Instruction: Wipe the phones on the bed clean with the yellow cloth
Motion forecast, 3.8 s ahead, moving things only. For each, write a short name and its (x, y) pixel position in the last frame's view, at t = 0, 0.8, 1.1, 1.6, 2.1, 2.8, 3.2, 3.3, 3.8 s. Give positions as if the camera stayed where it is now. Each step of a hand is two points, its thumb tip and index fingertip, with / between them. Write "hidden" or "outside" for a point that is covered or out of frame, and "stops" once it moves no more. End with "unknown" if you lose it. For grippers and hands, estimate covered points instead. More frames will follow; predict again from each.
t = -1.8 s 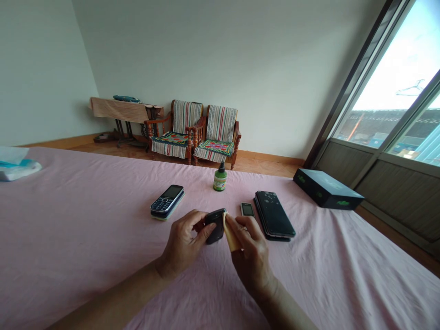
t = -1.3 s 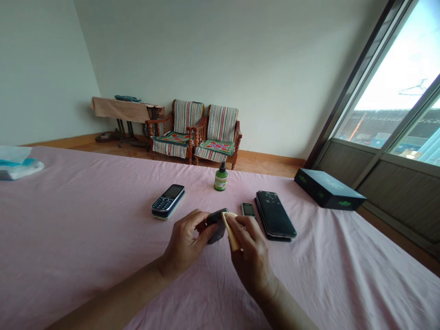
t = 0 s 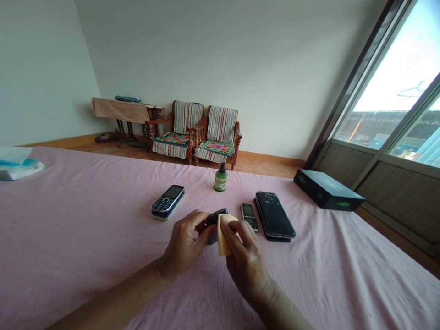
small black touchscreen phone: (214, 224) (214, 225) (213, 223) (215, 225) (214, 225) (210, 225) (215, 238) (215, 239) (214, 229)
yellow cloth: (224, 235) (224, 236) (223, 238) (226, 241) (227, 240) (227, 240) (230, 239) (230, 239) (238, 234)
left hand: (215, 224)/(213, 227) (216, 224)/(214, 228) (214, 221)/(212, 223) (212, 224)/(219, 209) (211, 224)/(217, 214) (206, 218)/(208, 203) (208, 227)/(207, 219) (209, 230)/(209, 216) (209, 238)/(209, 224)
right hand: (232, 239)/(219, 219) (230, 240)/(218, 220) (231, 240)/(218, 220) (232, 241)/(219, 224) (233, 240)/(220, 224) (233, 239)/(221, 224) (236, 244)/(220, 229) (236, 243)/(220, 230) (239, 234)/(228, 222)

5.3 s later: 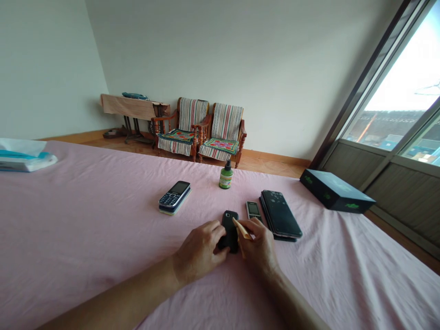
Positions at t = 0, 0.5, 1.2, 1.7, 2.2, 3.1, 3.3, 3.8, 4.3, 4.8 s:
yellow cloth: (242, 231) (234, 240) (234, 241) (231, 225) (236, 248) (233, 224) (232, 239) (230, 228) (229, 234) (230, 246)
left hand: (223, 248)/(228, 245) (223, 245)/(227, 243) (221, 245)/(231, 242) (218, 245)/(230, 239) (220, 245)/(230, 239) (221, 256)/(227, 250) (220, 254)/(229, 250) (221, 257)/(225, 252) (220, 256)/(227, 242) (225, 261)/(225, 209)
right hand: (239, 229)/(233, 226) (238, 240)/(230, 246) (241, 243)/(231, 242) (235, 226)/(230, 231) (238, 249)/(228, 251) (235, 226)/(229, 231) (235, 233)/(226, 237) (233, 225)/(224, 228) (232, 232)/(223, 236) (230, 241)/(219, 243)

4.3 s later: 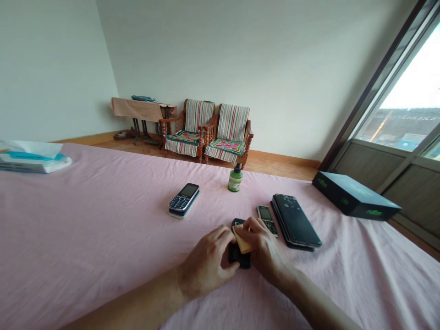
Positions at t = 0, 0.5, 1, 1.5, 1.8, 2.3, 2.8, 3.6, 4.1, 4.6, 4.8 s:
yellow cloth: (241, 240) (243, 253) (245, 255) (243, 249) (243, 253) (249, 261) (238, 266) (267, 239) (255, 259) (241, 221) (237, 230)
left hand: (232, 264)/(240, 249) (238, 270)/(237, 213) (238, 272)/(241, 227) (238, 271)/(241, 225) (238, 271)/(241, 224) (234, 269)/(241, 227) (232, 264)/(241, 228) (242, 276)/(246, 235) (241, 269)/(242, 251) stops
right hand: (244, 238)/(235, 242) (243, 247)/(231, 249) (243, 250)/(233, 252) (247, 248)/(234, 247) (248, 249)/(234, 245) (241, 259)/(230, 264) (232, 256)/(222, 260) (263, 240)/(256, 244) (256, 259)/(246, 260) (244, 222)/(235, 224) (238, 228)/(230, 235)

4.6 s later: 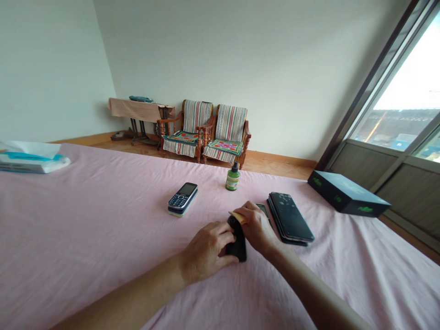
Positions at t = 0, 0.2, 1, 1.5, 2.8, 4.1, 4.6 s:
small black touchscreen phone: (238, 239) (236, 244) (239, 238) (235, 239) (228, 233) hidden (264, 214)
yellow cloth: (238, 218) (234, 227) (254, 242) (262, 241) (263, 235) (277, 259) (276, 258)
left hand: (237, 264)/(238, 248) (238, 264)/(240, 247) (232, 248)/(238, 238) (239, 267)/(244, 236) (228, 231)/(227, 230) unknown
right hand: (241, 219)/(232, 221) (235, 225)/(228, 232) (248, 241)/(241, 244) (256, 230)/(250, 227) (261, 230)/(257, 229) (284, 251)/(273, 250) (283, 251)/(273, 253)

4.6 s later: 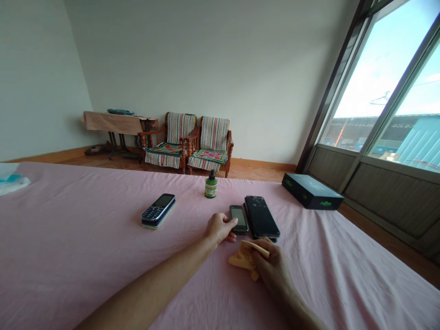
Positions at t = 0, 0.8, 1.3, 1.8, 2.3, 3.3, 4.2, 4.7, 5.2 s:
dark blue keypad phone with silver trim: (158, 208) (158, 208) (158, 208) (158, 208) (158, 208) (158, 208) (158, 208) (158, 208) (168, 207)
left hand: (237, 220)/(235, 220) (244, 222)/(241, 220) (244, 225)/(242, 224) (180, 206)/(178, 195) (207, 226)/(208, 213) (245, 240)/(240, 191) (241, 241)/(236, 193) (239, 244)/(238, 198) (182, 211)/(181, 188)

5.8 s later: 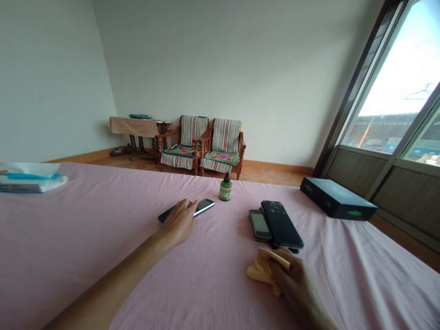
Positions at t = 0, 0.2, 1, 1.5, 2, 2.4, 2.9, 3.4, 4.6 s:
yellow cloth: (264, 268) (265, 268) (264, 265) (235, 237) (237, 256) (235, 251) (232, 241) (228, 246) (224, 238)
dark blue keypad phone with silver trim: (197, 208) (212, 227) (218, 260) (219, 254) (219, 247) stops
left hand: (196, 217)/(199, 205) (211, 237)/(216, 221) (225, 293)/(230, 228) (230, 290)/(232, 262) (229, 287)/(232, 262) (229, 286)/(231, 262) (227, 287)/(231, 263) (227, 286)/(230, 262) (222, 286)/(225, 262)
right hand: (268, 261)/(261, 260) (268, 260)/(263, 264) (270, 254)/(260, 248) (240, 235)/(231, 237) (236, 251)/(233, 263) (239, 250)/(235, 259) (235, 239)/(232, 247) (230, 242)/(226, 250) (227, 238)/(219, 241)

